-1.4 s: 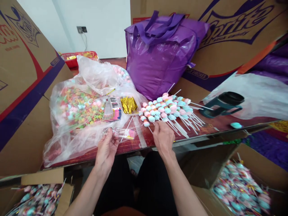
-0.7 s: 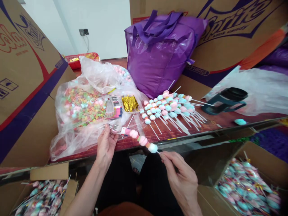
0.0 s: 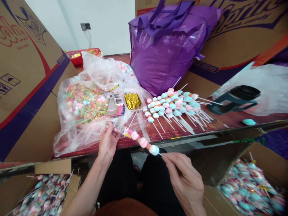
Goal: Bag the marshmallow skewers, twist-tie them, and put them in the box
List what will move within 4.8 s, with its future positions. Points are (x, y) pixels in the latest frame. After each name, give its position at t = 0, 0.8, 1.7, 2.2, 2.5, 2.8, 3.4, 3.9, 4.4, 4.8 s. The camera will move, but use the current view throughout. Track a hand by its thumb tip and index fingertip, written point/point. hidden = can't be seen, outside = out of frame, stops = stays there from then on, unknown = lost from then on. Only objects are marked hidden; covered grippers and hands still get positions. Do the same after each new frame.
pastel marshmallow skewer: (141, 142) (131, 137) (126, 134) (128, 134) (129, 133) (129, 133) (125, 134) (127, 133) (127, 132) (129, 131)
clear printed candy bag: (119, 129) (120, 128) (121, 125) (124, 126) (123, 124) (122, 123) (121, 126) (123, 125) (125, 129) (128, 129)
left hand: (113, 120)/(112, 125) (126, 127)/(125, 128) (128, 128)/(132, 131) (134, 131)/(137, 137) (126, 126)/(135, 132) (125, 124)/(127, 125) (124, 125)/(124, 125) (129, 126)/(130, 128) (128, 126)/(131, 128) (134, 129)/(135, 131)
right hand: (165, 158)/(162, 158) (149, 153)/(146, 154) (136, 150)/(133, 155) (136, 150)/(132, 151) (137, 147)/(134, 153) (138, 148)/(136, 148) (133, 151)/(127, 138) (133, 147)/(132, 141) (135, 147)/(134, 151) (135, 143)/(135, 147)

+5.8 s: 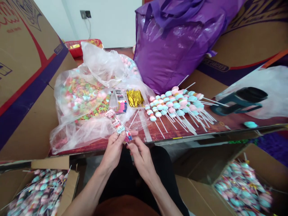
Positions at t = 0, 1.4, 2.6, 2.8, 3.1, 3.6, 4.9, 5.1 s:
pastel marshmallow skewer: (116, 122) (115, 115) (116, 115) (117, 115) (117, 115) (116, 114) (129, 117) (131, 118)
clear printed candy bag: (116, 122) (115, 114) (115, 113) (117, 114) (117, 113) (116, 112) (129, 115) (131, 117)
gold twist tie: hidden hidden hidden hidden hidden (137, 100) (124, 129) (126, 130)
left hand: (128, 131)/(133, 132) (114, 126)/(110, 127) (116, 126)/(112, 127) (117, 126)/(113, 127) (116, 126)/(113, 127) (117, 125)/(113, 126) (125, 129)/(123, 130) (126, 128)/(124, 131)
right hand: (128, 142)/(127, 148) (143, 102)/(140, 102) (139, 101)/(138, 101) (137, 101)/(138, 101) (138, 100)/(137, 100) (138, 99)/(137, 101) (127, 128)/(129, 126) (129, 130)/(132, 129)

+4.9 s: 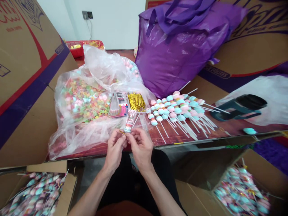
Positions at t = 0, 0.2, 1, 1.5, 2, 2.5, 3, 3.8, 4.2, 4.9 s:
pastel marshmallow skewer: (130, 121) (133, 123) (143, 131) (139, 125) (149, 127) (166, 139) hidden hidden hidden hidden
clear printed candy bag: (130, 120) (133, 121) (144, 129) (139, 124) (150, 126) (165, 137) hidden hidden hidden hidden
gold twist tie: (125, 134) (127, 135) (138, 148) (139, 142) (145, 142) (172, 160) hidden hidden hidden hidden
clear printed candy bag: hidden hidden hidden hidden hidden hidden (122, 104) (137, 127) (143, 132) (138, 139)
left hand: (127, 134)/(125, 135) (127, 134)/(126, 136) (140, 144)/(137, 147) (139, 140)/(135, 140) (145, 139)/(145, 139) (177, 165)/(174, 164) (126, 104)/(128, 103) (140, 136)/(136, 134) (144, 135)/(140, 134) (140, 135)/(137, 141)
right hand: (128, 133)/(130, 131) (130, 135)/(133, 134) (139, 144)/(138, 146) (146, 144)/(138, 144) (151, 146)/(145, 148) (180, 171)/(170, 167) unknown

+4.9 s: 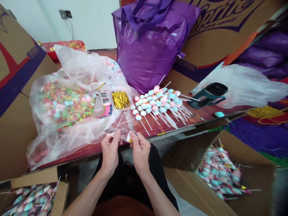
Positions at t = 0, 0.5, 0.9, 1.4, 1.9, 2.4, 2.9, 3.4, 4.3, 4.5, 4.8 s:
pastel marshmallow skewer: (135, 112) (135, 112) (135, 112) (143, 137) (133, 137) (125, 132) (116, 123) (104, 118) (122, 125) (126, 125) (127, 127)
clear printed candy bag: (121, 136) (120, 134) (117, 128) (116, 127) (125, 132) (124, 131) (116, 122) (104, 116) (123, 124) (127, 124) (127, 126)
gold twist tie: hidden hidden hidden hidden hidden hidden hidden (122, 102) (115, 136) (118, 139) (118, 138)
left hand: (121, 131)/(120, 138) (118, 128)/(116, 131) (114, 123)/(111, 127) (113, 122)/(111, 127) (121, 126)/(120, 128) (128, 132)/(129, 131) (120, 136)/(124, 130) (106, 130)/(110, 128) (117, 136)/(116, 136) (121, 139)/(120, 139) (120, 137)/(119, 142)
right hand: (132, 133)/(133, 144) (134, 131)/(134, 143) (145, 123)/(143, 124) (160, 151)/(156, 152) (149, 148)/(145, 150) unknown

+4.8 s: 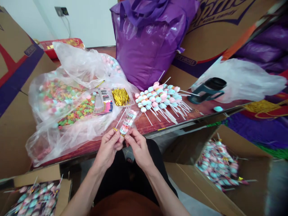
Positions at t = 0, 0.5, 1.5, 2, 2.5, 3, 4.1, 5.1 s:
pastel marshmallow skewer: (128, 122) (130, 126) (129, 135) (154, 130) hidden hidden hidden hidden
clear printed candy bag: (128, 121) (131, 125) (129, 135) (153, 129) hidden hidden hidden hidden
gold twist tie: (119, 133) (125, 139) (128, 138) (158, 144) hidden hidden hidden hidden
clear printed candy bag: hidden hidden hidden hidden (105, 102) (120, 124) (119, 135) (112, 123)
left hand: (122, 132)/(121, 137) (126, 138)/(125, 136) (119, 133)/(127, 146) (131, 124)/(133, 125) (105, 98)/(105, 99) (118, 128)/(114, 127) (120, 129)/(119, 136) (108, 118)/(107, 123)
right hand: (125, 135)/(125, 138) (129, 136)/(127, 138) (134, 137)/(131, 142) (162, 148)/(159, 152) (175, 136)/(175, 134) (124, 126)/(123, 128) (133, 131)/(132, 140) (153, 111)/(150, 113)

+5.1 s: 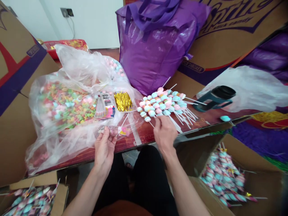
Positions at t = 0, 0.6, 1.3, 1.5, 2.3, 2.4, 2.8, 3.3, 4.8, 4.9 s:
pastel marshmallow skewer: (148, 109) (141, 144) (127, 144) (127, 146) (124, 140) (123, 142) (124, 139) (124, 140) (117, 128) (119, 129)
left hand: (109, 125)/(108, 130) (112, 129)/(110, 133) (118, 134)/(117, 133) (117, 134)/(116, 134) (123, 135)/(124, 135) (121, 134)/(123, 135) (129, 140)/(131, 141) (116, 132)/(119, 132) (127, 137)/(127, 139) (128, 139)/(129, 140)
right hand: (158, 119)/(154, 120) (162, 159)/(159, 160) (142, 158)/(140, 164) (141, 159)/(139, 168) (134, 156)/(133, 162) (135, 156)/(133, 163) (135, 155)/(133, 161) (137, 156)/(134, 162) (130, 155)/(129, 162) (129, 152)/(127, 159)

